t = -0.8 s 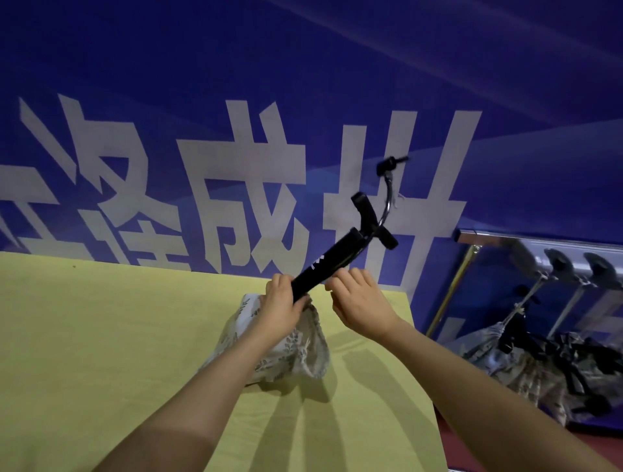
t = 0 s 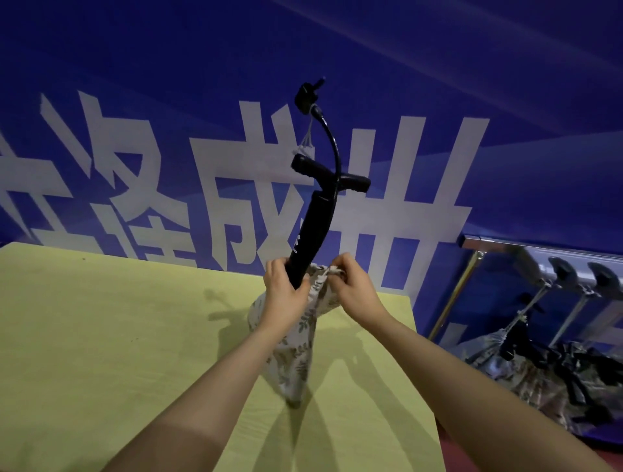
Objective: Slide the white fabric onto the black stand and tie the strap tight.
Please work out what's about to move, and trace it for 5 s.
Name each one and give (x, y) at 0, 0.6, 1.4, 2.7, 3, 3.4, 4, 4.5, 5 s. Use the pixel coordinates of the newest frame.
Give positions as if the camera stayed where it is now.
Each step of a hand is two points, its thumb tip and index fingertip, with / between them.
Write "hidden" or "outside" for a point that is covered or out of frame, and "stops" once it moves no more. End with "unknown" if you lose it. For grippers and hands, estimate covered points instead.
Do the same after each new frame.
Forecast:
black hand pump with hose: (317, 219) (302, 244) (303, 265) (324, 251) (317, 248) (319, 251) (330, 252) (339, 253) (425, 283)
white leaf-print drawstring bag: (292, 339) (322, 338) (306, 367) (320, 344) (320, 341) (320, 341) (321, 345) (330, 350) (438, 402)
left hand: (307, 272)/(294, 262) (305, 281)/(294, 258) (310, 267)/(305, 244) (337, 263)/(328, 259) (331, 259)/(320, 254) (330, 267)/(316, 266) (345, 278)/(334, 252) (360, 270)/(345, 249) (437, 307)/(413, 276)
right hand: (332, 270)/(328, 270) (293, 262)/(303, 256) (301, 300)/(303, 285) (359, 243)/(347, 244) (347, 259)/(341, 243) (344, 253)/(344, 252) (353, 219)/(352, 221) (369, 166)/(378, 184) (414, 161)/(435, 192)

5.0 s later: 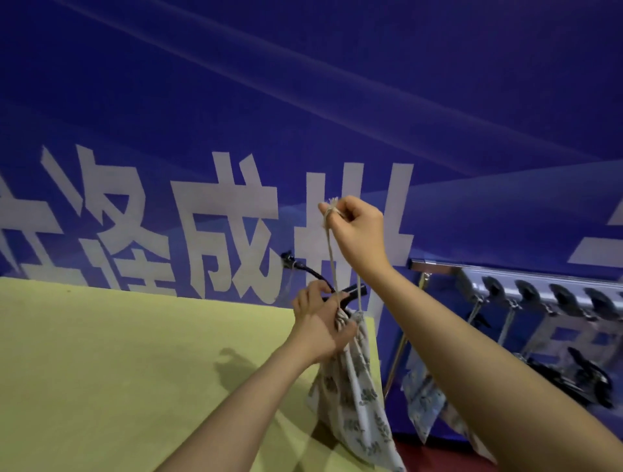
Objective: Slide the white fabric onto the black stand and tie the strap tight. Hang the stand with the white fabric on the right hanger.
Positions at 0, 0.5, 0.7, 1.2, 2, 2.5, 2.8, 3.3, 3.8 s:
black hand pump with hose: (345, 296) (404, 304) (452, 330) (551, 395) outside outside outside outside outside
white leaf-print drawstring bag: (351, 391) (434, 443) outside outside outside outside outside outside outside
left hand: (359, 316)/(347, 293) (417, 303)/(406, 318) (436, 330)/(437, 330) (514, 387)/(515, 367) outside outside outside outside outside
right hand: (325, 203)/(338, 225) (420, 204)/(441, 230) (479, 214)/(502, 249) (571, 266)/(582, 302) outside outside outside outside outside

